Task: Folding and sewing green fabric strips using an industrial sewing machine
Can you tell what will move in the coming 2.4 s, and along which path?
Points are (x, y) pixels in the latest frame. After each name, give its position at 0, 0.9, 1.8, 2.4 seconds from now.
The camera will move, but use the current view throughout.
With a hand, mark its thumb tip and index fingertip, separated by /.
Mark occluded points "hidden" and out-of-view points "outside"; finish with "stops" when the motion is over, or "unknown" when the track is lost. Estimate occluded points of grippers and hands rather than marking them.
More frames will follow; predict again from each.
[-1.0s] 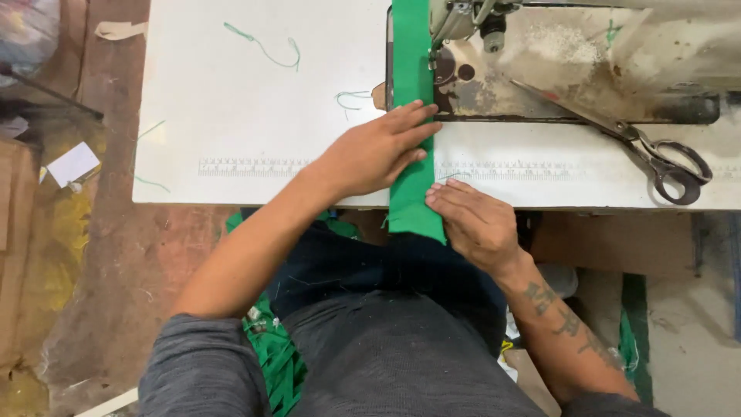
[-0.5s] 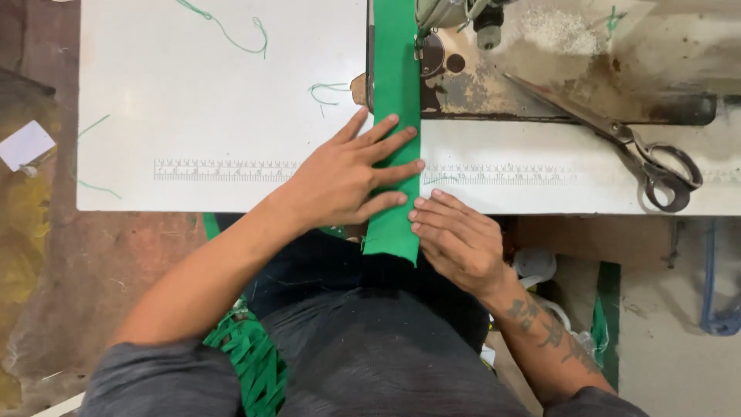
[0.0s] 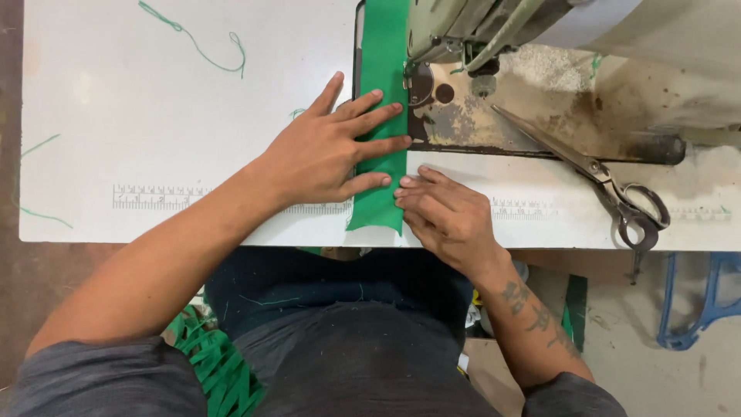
green fabric strip: (381, 116) (382, 136) (380, 104) (380, 64)
left hand: (390, 184)/(410, 141) (396, 174)/(414, 144) (390, 182)/(396, 159) (386, 106)/(395, 83)
right hand: (399, 205)/(400, 204) (406, 210)/(401, 202) (383, 211)/(390, 192) (396, 150)/(396, 119)

